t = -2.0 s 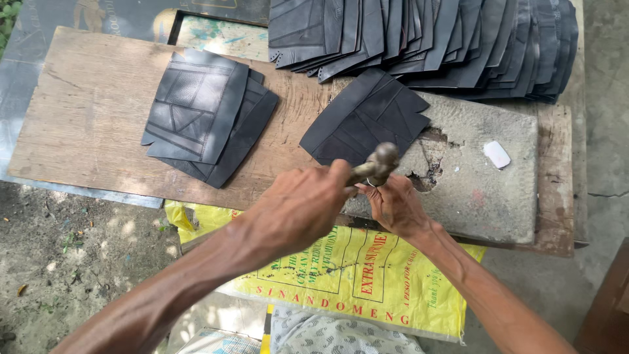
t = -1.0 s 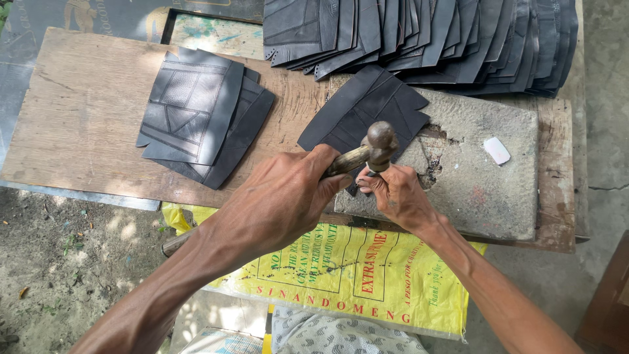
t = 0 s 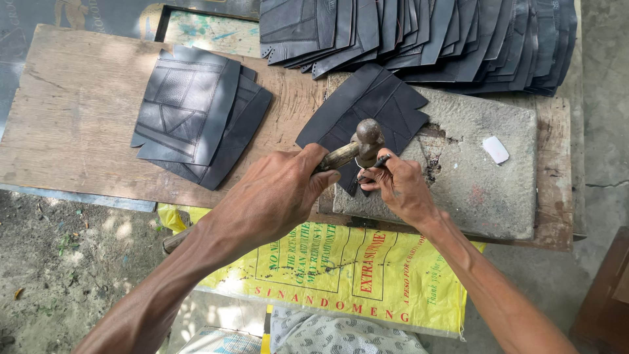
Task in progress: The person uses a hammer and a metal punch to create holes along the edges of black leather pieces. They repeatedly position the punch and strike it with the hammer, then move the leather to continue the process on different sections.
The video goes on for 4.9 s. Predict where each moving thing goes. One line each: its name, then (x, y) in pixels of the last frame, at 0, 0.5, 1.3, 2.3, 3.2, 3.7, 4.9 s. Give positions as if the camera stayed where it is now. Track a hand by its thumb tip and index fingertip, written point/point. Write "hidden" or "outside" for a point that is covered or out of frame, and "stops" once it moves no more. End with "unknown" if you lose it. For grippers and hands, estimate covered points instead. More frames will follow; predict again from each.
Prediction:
ball-peen hammer with wooden handle: (335, 158) (343, 156) (340, 162) (388, 141) (304, 143) (342, 136) (399, 143)
left hand: (335, 176)/(311, 182) (345, 175)/(325, 177) (342, 178)/(318, 186) (384, 172)/(375, 155) (325, 152)/(309, 149) (343, 152)/(319, 158) (403, 168)/(382, 156)
right hand: (367, 169)/(366, 172) (361, 173)/(362, 173) (371, 165)/(366, 165) (364, 180)/(366, 180) (372, 173)/(371, 178) (375, 175)/(369, 176) (377, 183)/(375, 179)

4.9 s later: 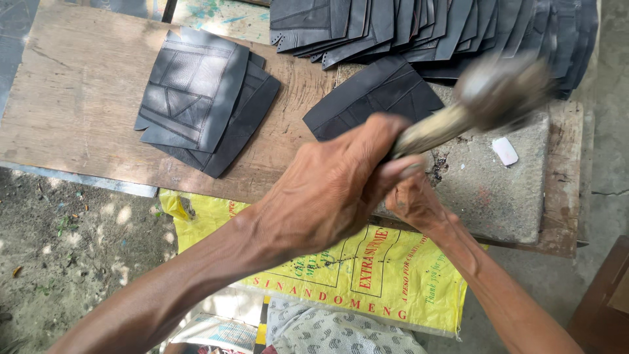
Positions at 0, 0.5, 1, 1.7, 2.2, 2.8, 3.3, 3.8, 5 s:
ball-peen hammer with wooden handle: (418, 138) (365, 159) (372, 157) (374, 155) (378, 153) (401, 153) (379, 159) (370, 157) (316, 160)
thin metal hole punch: hidden (387, 170) (389, 169) (389, 171) (389, 170) (392, 170) (395, 171) (393, 170) (403, 158)
left hand: (421, 164)/(398, 151) (363, 177)/(334, 179) (376, 175)/(345, 176) (368, 173)/(337, 178) (373, 175)/(345, 179) (398, 180)/(362, 173) (373, 176)/(344, 178) (368, 175)/(336, 177) (308, 178)/(300, 173)
right hand: (383, 179)/(381, 175) (385, 165)/(378, 170) (380, 172)/(385, 180) (387, 164)/(381, 165) (383, 170)/(377, 169) (386, 173)/(390, 179) (386, 166)/(382, 169) (389, 165)/(383, 164) (397, 151)/(393, 164)

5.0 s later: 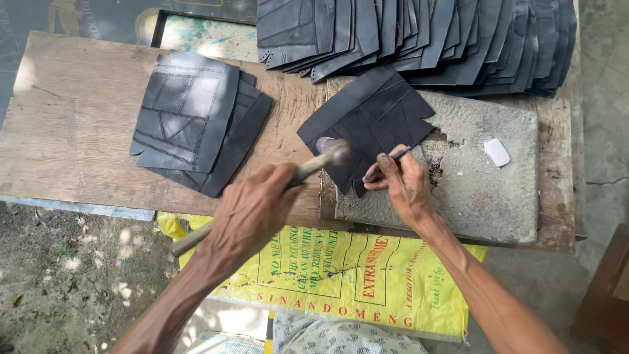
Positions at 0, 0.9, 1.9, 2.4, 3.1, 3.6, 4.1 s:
ball-peen hammer with wooden handle: (303, 171) (261, 180) (261, 180) (257, 173) (262, 179) (344, 187) (331, 175)
thin metal hole punch: (390, 161) (333, 267) (376, 174) (370, 181) (365, 181) (371, 176) (377, 170)
black stitched leather piece: (367, 123) (377, 69) (336, 127) stops
left hand: (297, 188)/(289, 184) (284, 73)/(278, 64) (296, 93)/(296, 71) (267, 184)/(247, 168) (275, 190)/(269, 192) (338, 197)/(319, 200) (328, 195)/(310, 201)
right hand: (383, 156)/(381, 168) (347, 267)/(317, 262) (367, 177)/(364, 182) (364, 182)/(359, 185) (358, 183)/(356, 186) (361, 188)/(359, 183) (374, 175)/(364, 178)

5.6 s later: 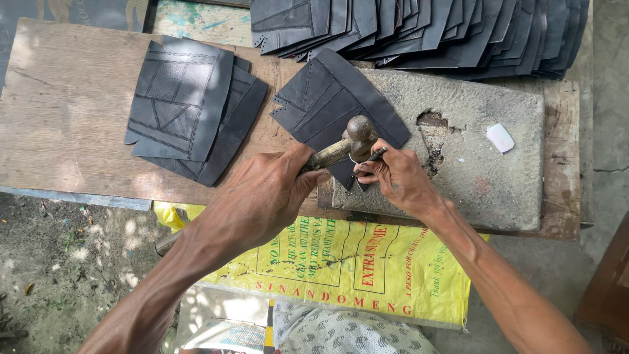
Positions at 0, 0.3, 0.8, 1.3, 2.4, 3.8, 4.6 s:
ball-peen hammer with wooden handle: (325, 156) (328, 155) (345, 158) (333, 156) (355, 161) (341, 131) (382, 133)
thin metal hole punch: (374, 157) (373, 157) (375, 156) (377, 155) hidden (377, 170) hidden
left hand: (321, 177)/(302, 185) (324, 176)/(302, 183) (345, 177)/(319, 182) (328, 177)/(305, 181) (350, 180)/(329, 182) (345, 148)/(313, 157) (379, 168)/(370, 149)
right hand: (371, 161)/(363, 164) (363, 163)/(363, 165) (357, 171)/(358, 170) (371, 155)/(362, 156) (370, 167)/(367, 167) (370, 174)/(364, 177) (381, 183)/(374, 173)

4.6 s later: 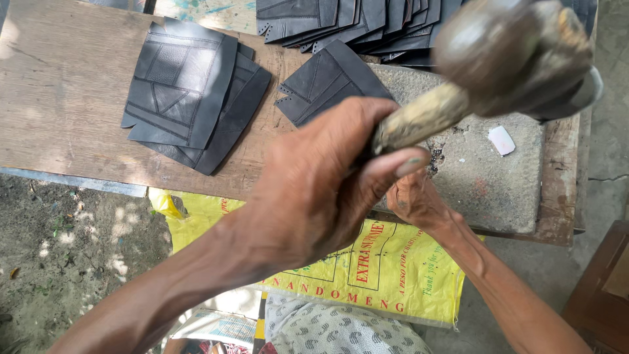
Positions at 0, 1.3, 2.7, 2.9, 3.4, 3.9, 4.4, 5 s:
ball-peen hammer with wooden handle: (408, 126) (409, 130) (373, 167) (366, 162) (366, 162) (388, 136) (362, 168) (237, 200)
thin metal hole punch: hidden hidden hidden (387, 172) (385, 173) (394, 158) (397, 162) (401, 167)
left hand: (405, 162)/(392, 142) (398, 166)/(390, 141) (376, 177)/(348, 180) (361, 179)/(331, 181) (361, 183)/(331, 183) (383, 163)/(349, 164) (350, 189)/(333, 186) (316, 163)/(313, 144)
right hand: (388, 179)/(382, 168) (388, 176)/(384, 171) (382, 170)/(377, 168) (382, 164)/(375, 164) (388, 161)/(376, 164) (382, 165)/(379, 158) (377, 164)/(376, 167) (399, 160)/(391, 166)

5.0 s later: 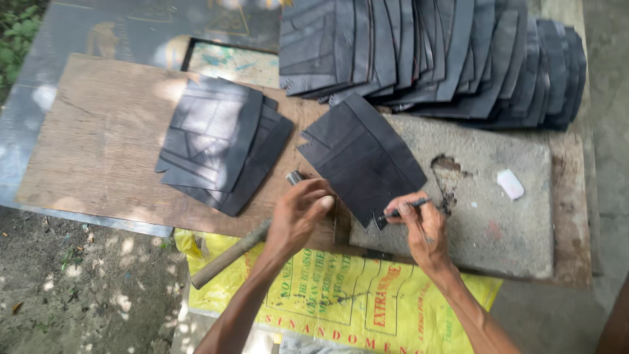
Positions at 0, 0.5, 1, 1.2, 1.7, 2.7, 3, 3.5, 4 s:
thin metal hole punch: (406, 207) (413, 217) (422, 219) (414, 216) (450, 206) (450, 217) (441, 217) (402, 207) (396, 200)
black stitched leather piece: (362, 159) (327, 62) (300, 39) stops
black stitched leather piece: (211, 136) (211, 136) (209, 132) (201, 125) (358, 125) (402, 141) (374, 159) (372, 152) (374, 153)
left hand: (327, 204)/(323, 186) (268, 73)/(265, 49) (214, 121)/(180, 103) (198, 109)/(183, 95) (345, 205)/(349, 181) (346, 189)/(333, 157) (340, 198)/(324, 168) (359, 209)/(326, 154) (356, 210)/(329, 156)
right hand: (404, 202)/(396, 206) (415, 209)/(410, 212) (423, 210)/(418, 214) (418, 208)/(412, 212) (465, 200)/(451, 207) (473, 214)/(460, 210) (444, 212)/(435, 212) (397, 202)/(393, 203) (387, 202)/(383, 205)

